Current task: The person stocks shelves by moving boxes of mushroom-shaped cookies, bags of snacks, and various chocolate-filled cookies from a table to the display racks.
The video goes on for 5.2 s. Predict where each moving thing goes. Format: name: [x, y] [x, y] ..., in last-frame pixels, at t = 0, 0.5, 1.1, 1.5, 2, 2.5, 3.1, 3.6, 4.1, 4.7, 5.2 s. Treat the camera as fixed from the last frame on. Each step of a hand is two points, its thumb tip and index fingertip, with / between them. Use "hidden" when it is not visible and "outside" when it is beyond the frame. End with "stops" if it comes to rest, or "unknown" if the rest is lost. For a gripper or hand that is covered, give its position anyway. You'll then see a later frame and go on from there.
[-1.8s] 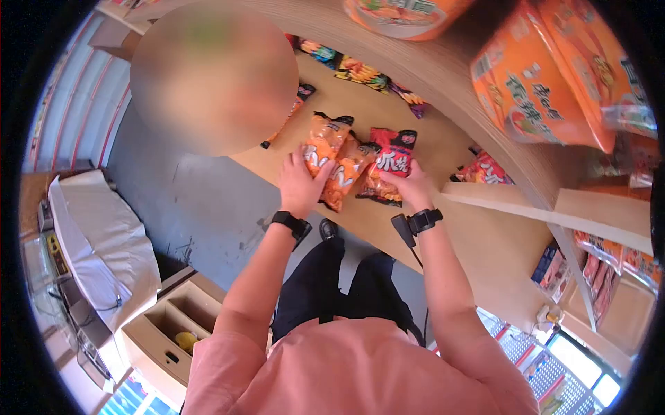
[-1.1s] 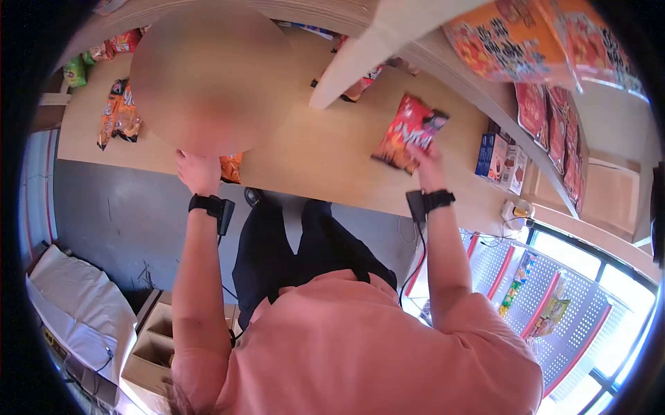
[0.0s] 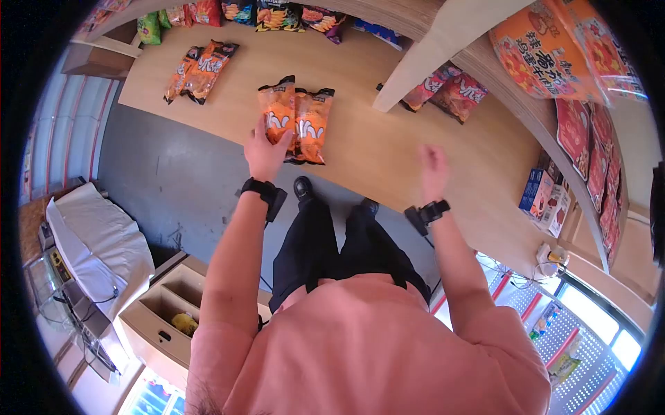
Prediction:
pair of orange snack bags: [296, 121] [353, 153] [391, 162] [397, 168] [412, 166] [419, 171] [431, 180] [474, 187] [503, 112] [499, 105] [501, 115]
left hand: [289, 131]/[260, 114] [344, 168]/[322, 154] [361, 192]/[357, 172] [370, 173]/[404, 132] [399, 186]/[373, 141] [389, 149]/[370, 140] [428, 184]/[413, 165] [454, 190]/[441, 167] [382, 160]/[369, 149] [382, 164]/[367, 151] [337, 148]/[323, 129]
right hand: [419, 148]/[422, 148] [364, 175]/[379, 150] [389, 190]/[421, 180] [392, 190]/[417, 177] [412, 196]/[416, 190] [421, 184]/[420, 175] [417, 191]/[419, 175] [456, 204]/[462, 183] [513, 114]/[520, 105] [507, 112]/[517, 101] [490, 145]/[506, 145]

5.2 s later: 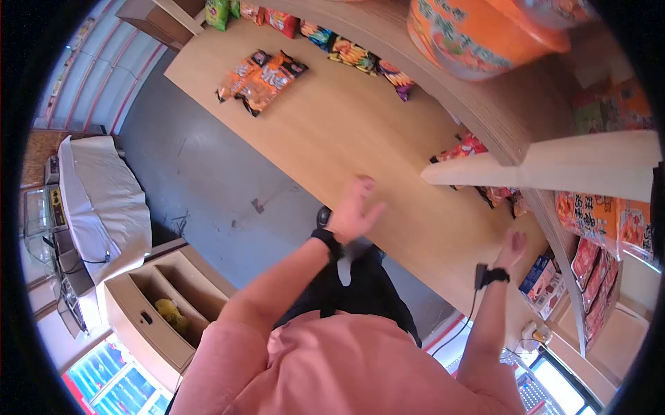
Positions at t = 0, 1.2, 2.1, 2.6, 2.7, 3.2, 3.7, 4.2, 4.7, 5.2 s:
pair of orange snack bags: [261, 81] [403, 226] [440, 257] [468, 270] [472, 274] [531, 245] [520, 224] [516, 217] [515, 224] [515, 224]
left hand: [382, 209]/[374, 187] [407, 249]/[403, 209] [439, 267]/[427, 240] [469, 289]/[452, 256] [469, 289]/[453, 255] [438, 250]/[429, 227] [416, 242]/[414, 233] stops
right hand: [510, 229]/[523, 230] [417, 252]/[428, 247] [456, 270]/[463, 261] [471, 276]/[464, 263] [473, 281]/[466, 267] [535, 244]/[538, 232] [515, 218]/[537, 207] [516, 216]/[544, 209] [551, 216]/[542, 197] [534, 272]/[548, 272]

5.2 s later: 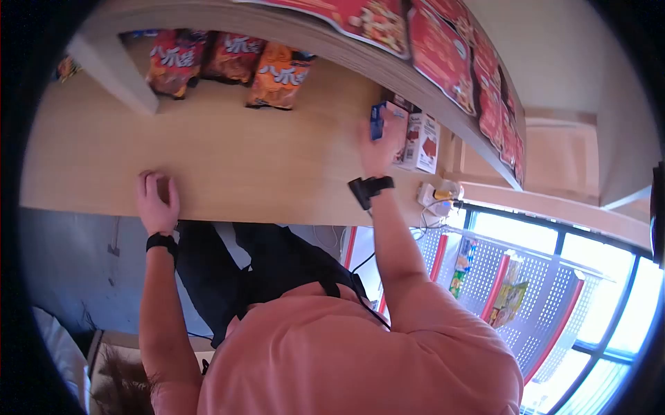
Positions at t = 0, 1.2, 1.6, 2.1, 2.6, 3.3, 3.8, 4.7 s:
white Bebin brownie crisp boxes: [420, 142] [354, 161] [341, 170] stops
pink Oreo wafer roll box: [396, 124] [299, 149] [288, 160] [288, 160] [287, 160] [286, 162] [284, 159] [280, 152]
dark chocolate stick cookie boxes: [393, 87] [393, 87] [395, 103] [384, 112] [373, 164] [375, 164] [375, 164] hidden
pair of blue Oreo wafer roll boxes: [418, 101] [418, 101] [418, 101] [418, 101] [418, 101] [409, 121] [419, 156] [400, 175]
left hand: [169, 180]/[161, 176] [310, 172]/[290, 152] [294, 188]/[272, 157] [294, 189]/[274, 158] [298, 188]/[276, 158] [293, 191]/[274, 160] [295, 191]/[276, 158] [293, 165]/[271, 146]
right hand: [362, 122]/[385, 112] [359, 158]/[359, 159] [413, 86]/[418, 75] [375, 129]/[402, 103] [383, 181]/[386, 154] [394, 120]/[406, 106] [400, 174]/[425, 159] [388, 179]/[396, 186]

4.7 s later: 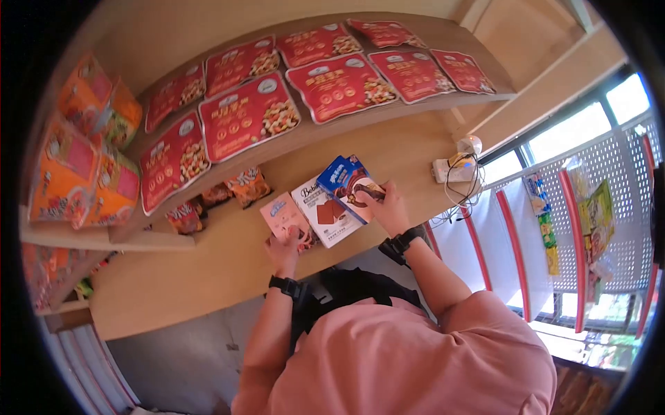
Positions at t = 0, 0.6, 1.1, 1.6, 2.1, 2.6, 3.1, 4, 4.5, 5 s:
white Bebin brownie crisp boxes: [326, 212] [326, 212] [326, 212] [326, 212] [337, 247] hidden hidden outside [128, 409] [100, 393]
pink Oreo wafer roll box: [288, 222] [303, 244] [265, 235] [322, 205] [316, 215] [292, 269] [272, 298] outside [131, 412] [93, 386]
pair of blue Oreo wafer roll boxes: [352, 188] [357, 189] [361, 190] [360, 188] [355, 195] [322, 247] [284, 291] outside [106, 403] hidden
left hand: [295, 228]/[276, 223] [311, 250]/[308, 251] [278, 243]/[276, 238] [310, 213]/[307, 208] [285, 220]/[313, 213] [273, 274]/[292, 267] [244, 313]/[266, 291] outside outside/[125, 409] [91, 395]/[91, 384]
right hand: [359, 194]/[380, 192] [365, 191]/[380, 194] [368, 189]/[381, 194] [378, 179]/[375, 186] [362, 175]/[352, 191] [338, 224]/[328, 232] [308, 247]/[296, 253] [150, 390]/[165, 398] [108, 383]/[118, 391] [78, 364]/[85, 370]

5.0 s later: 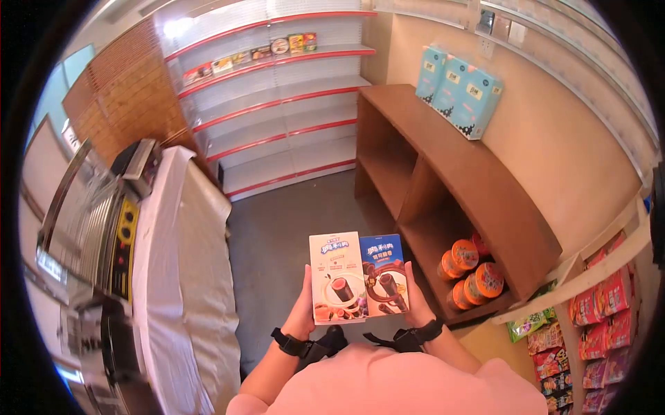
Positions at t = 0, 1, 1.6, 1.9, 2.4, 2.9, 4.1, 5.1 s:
white Bebin brownie crisp boxes: [341, 322] [358, 100] [378, 104] [384, 98] [387, 94] [367, 80] [315, 54] [308, 44]
pink Oreo wafer roll box: [338, 277] [366, 94] [399, 105] [401, 99] [403, 91] [391, 84] [339, 54] hidden
pair of blue Oreo wafer roll boxes: [384, 275] [387, 91] [408, 109] [415, 107] stops
left hand: [310, 265]/[339, 267] [355, 81]/[368, 92] [388, 96]/[390, 111] [387, 94]/[389, 102] [382, 89]/[380, 97] [358, 77]/[362, 83] [308, 63]/[306, 48] [286, 59]/[283, 55]
right hand: [410, 262]/[385, 268] [401, 95]/[391, 97] [415, 106]/[412, 110] [411, 88]/[419, 89] [387, 88]/[395, 82] [383, 91]/[386, 85] [318, 64]/[321, 58] [310, 47]/[307, 43]

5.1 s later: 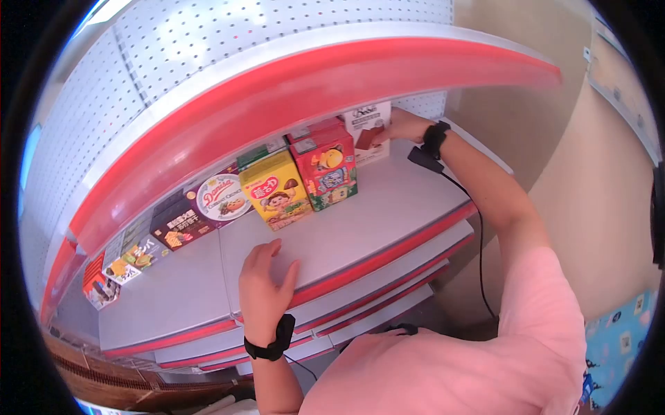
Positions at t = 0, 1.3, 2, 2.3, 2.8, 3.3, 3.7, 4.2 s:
white Bebin brownie crisp boxes: [367, 132] [384, 145] stops
pink Oreo wafer roll box: hidden [549, 368] [543, 347] [520, 325] [526, 322] [521, 336] [553, 365] [550, 372]
blue Oreo wafer roll box: hidden [565, 374] [536, 333] [501, 310] [497, 302] [507, 312] [515, 329] [510, 322]
left hand: [294, 265]/[280, 244] [453, 326]/[463, 321] [471, 335]/[485, 317] [495, 335]/[503, 318] [485, 319]/[495, 307] [494, 329]/[502, 319] [498, 344]/[508, 332] [495, 337]/[504, 322]
right hand: [375, 146]/[361, 124] [543, 381]/[564, 389] [543, 367]/[552, 358] [528, 348]/[525, 328] [531, 343]/[523, 320] [525, 360]/[518, 356] [549, 378]/[546, 377] unknown

